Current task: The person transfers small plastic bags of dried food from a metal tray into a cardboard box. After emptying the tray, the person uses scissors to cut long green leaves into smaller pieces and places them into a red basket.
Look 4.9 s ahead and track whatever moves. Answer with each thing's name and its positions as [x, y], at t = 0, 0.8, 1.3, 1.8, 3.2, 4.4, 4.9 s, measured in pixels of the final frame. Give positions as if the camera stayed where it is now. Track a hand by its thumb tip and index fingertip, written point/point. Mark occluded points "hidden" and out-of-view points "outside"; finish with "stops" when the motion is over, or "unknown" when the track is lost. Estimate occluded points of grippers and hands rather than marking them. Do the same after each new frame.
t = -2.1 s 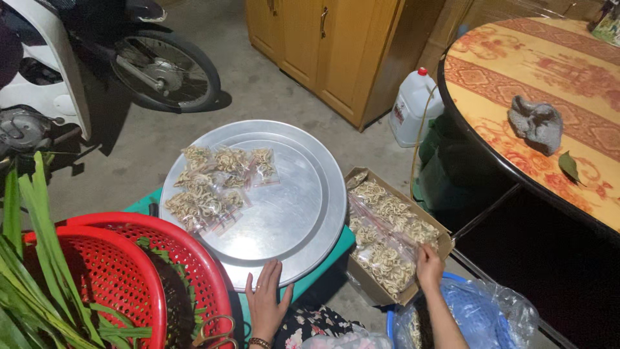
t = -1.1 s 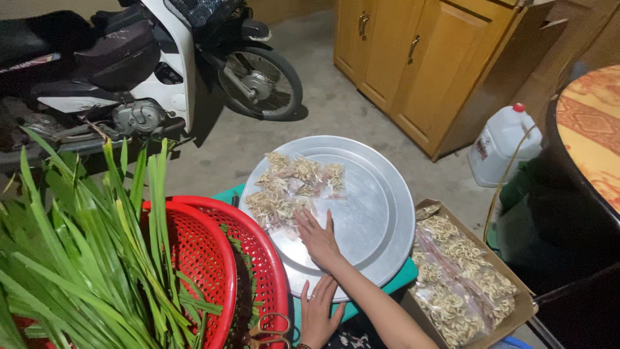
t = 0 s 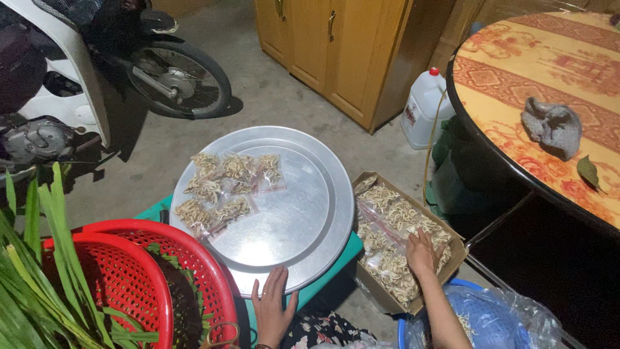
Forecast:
small plastic bag of dried food: [269, 171] [264, 163] [327, 187] [390, 247] hidden hidden hidden
small plastic bag of dried food: hidden hidden [267, 166] [267, 166] [267, 166] [370, 216] hidden
left hand: [296, 294]/[284, 270] [294, 283]/[281, 259] [291, 289]/[280, 266] [296, 292]/[285, 269] [293, 281]/[281, 257] [296, 290]/[285, 267] [295, 284]/[282, 260]
right hand: [405, 234]/[407, 226] [258, 182]/[246, 172] [343, 187]/[347, 180] [401, 240]/[397, 230] [259, 193]/[257, 174] [372, 226]/[368, 215] [253, 183]/[250, 179]

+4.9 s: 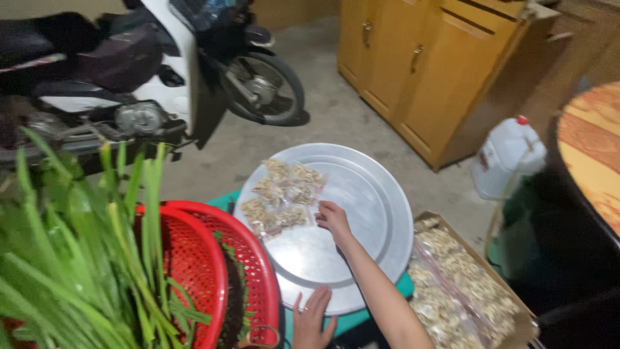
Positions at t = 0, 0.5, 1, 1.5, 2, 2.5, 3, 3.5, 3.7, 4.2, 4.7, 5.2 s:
small plastic bag of dried food: [301, 194] [305, 193] [343, 262] [341, 311] [346, 328] [352, 339] outside [494, 342] outside outside hidden hidden
small plastic bag of dried food: [294, 216] [294, 216] [294, 216] [294, 216] [294, 216] [294, 216] [294, 216] [294, 216] [294, 216] [294, 216] [294, 216] [300, 229]
left hand: [336, 316]/[329, 288] [335, 306]/[328, 278] [351, 317]/[313, 279] [358, 324]/[319, 279] [360, 343]/[332, 292] outside/[353, 316] outside/[389, 345] [361, 332]/[357, 314] [347, 326]/[344, 310] [334, 321]/[324, 299] [328, 313]/[320, 291] [329, 316]/[318, 292]
right hand: [316, 204]/[314, 199] [310, 191]/[312, 192] [370, 266]/[370, 264] [361, 328]/[356, 310] outside/[349, 324] [371, 334]/[365, 320] [414, 342]/[410, 338] [520, 344]/[528, 329] outside/[511, 334] outside/[475, 337] [305, 249]/[313, 228] [310, 232]/[318, 222]

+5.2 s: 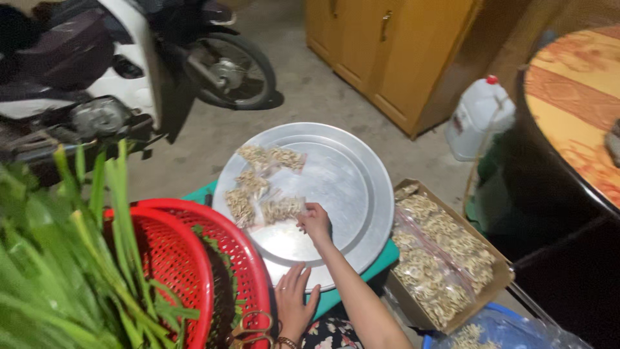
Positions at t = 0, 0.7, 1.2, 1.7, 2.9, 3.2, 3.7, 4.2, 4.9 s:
small plastic bag of dried food: [284, 209] [412, 232] [412, 228] hidden hidden hidden hidden hidden hidden
small plastic bag of dried food: [288, 158] [288, 158] [288, 158] [288, 158] [333, 280] [338, 289] [347, 290] [430, 223] [417, 200]
left hand: [321, 287]/[308, 266] [334, 294]/[320, 270] [334, 291]/[320, 267] [332, 283]/[316, 258] [357, 289]/[321, 252] [355, 301]/[327, 267] [361, 303]/[334, 262] [349, 287]/[316, 254] [343, 282]/[319, 254]
right hand: [294, 210]/[300, 199] [424, 225]/[428, 215] [406, 223]/[404, 212] [309, 163]/[307, 164] [347, 294]/[342, 280] [348, 311]/[343, 294] [359, 315]/[353, 303] [455, 224]/[460, 216] [406, 197]/[407, 192]

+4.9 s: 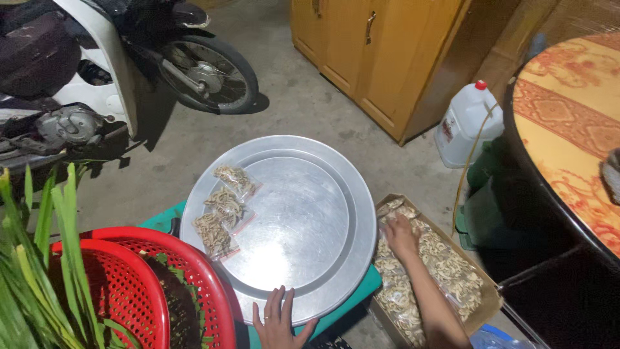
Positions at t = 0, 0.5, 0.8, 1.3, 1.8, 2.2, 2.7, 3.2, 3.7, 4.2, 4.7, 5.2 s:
small plastic bag of dried food: [235, 179] [235, 179] [232, 170] [288, 253] [288, 304] [302, 315] [329, 315] [427, 254] [414, 258] hidden hidden hidden
small plastic bag of dried food: [227, 205] [227, 205] [227, 205] [227, 205] [227, 205] [227, 205] [227, 205] [227, 205] [227, 205] [227, 205] [239, 205] [389, 269]
left hand: [315, 321]/[289, 291] [316, 314]/[289, 284] [312, 310]/[283, 280] [317, 307]/[264, 280] [305, 319]/[261, 286] [312, 334]/[270, 294] outside/[309, 296] [311, 333]/[288, 305] [303, 335]/[280, 308] [296, 330]/[273, 306] [294, 330]/[269, 304] [291, 345]/[272, 319]
right hand: [386, 222]/[387, 215] [265, 207]/[259, 201] [247, 201]/[237, 184] [284, 246]/[285, 244] [291, 324]/[284, 313] outside/[287, 326] [344, 339]/[340, 328] [450, 262]/[446, 253] [416, 260]/[414, 253] [239, 244]/[219, 222] [236, 228]/[218, 215] [403, 282]/[398, 269]

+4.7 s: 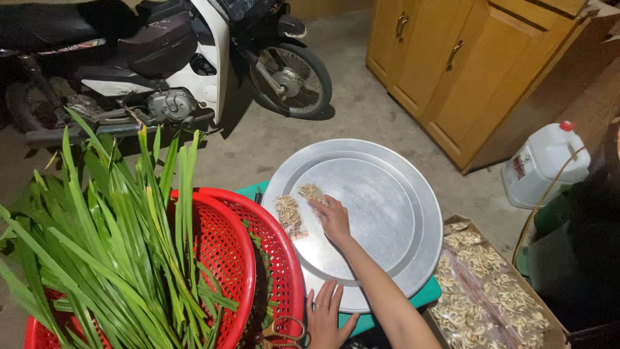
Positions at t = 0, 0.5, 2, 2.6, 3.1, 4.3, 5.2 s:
small plastic bag of dried food: [313, 196] [450, 287] hidden hidden hidden hidden hidden
small plastic bag of dried food: [290, 215] [290, 215] [289, 214] [339, 261] [391, 294] [393, 336] [469, 327]
left hand: [357, 314]/[339, 285] [355, 326]/[342, 298] [355, 320]/[342, 292] [361, 329]/[337, 295] [401, 342]/[367, 292] outside/[403, 321] outside/[357, 308]
right hand: [319, 211]/[307, 196] [475, 296]/[468, 283] [292, 244]/[285, 211] [363, 252]/[359, 246] [420, 306]/[417, 307] outside [463, 327]/[472, 302]

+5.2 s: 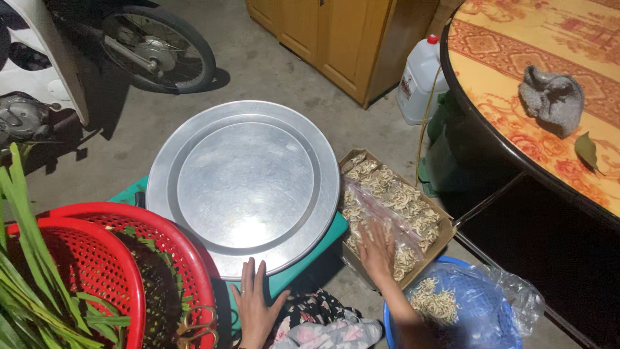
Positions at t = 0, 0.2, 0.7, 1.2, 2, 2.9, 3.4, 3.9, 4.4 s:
round metal tray: [243, 189] [243, 189] [243, 189] [247, 191] [460, 32] [605, 56] [417, 30] hidden hidden
red basket of long green leaves: [48, 296] [48, 296] [48, 296] [48, 296] [48, 296] [48, 296] [48, 296] outside [2, 339]
left hand: [287, 292]/[260, 261] [286, 293]/[260, 262] [280, 298]/[264, 277] [254, 260]/[244, 244] [323, 282]/[330, 258] [319, 293]/[323, 275] [260, 322]/[263, 303] unknown
right hand: [356, 240]/[359, 217] [351, 239]/[347, 219] [332, 233]/[330, 224] [309, 216]/[305, 209] [472, 176]/[490, 162] [557, 127]/[582, 109] [268, 255]/[261, 249] [129, 307]/[136, 308] [156, 291]/[157, 287]

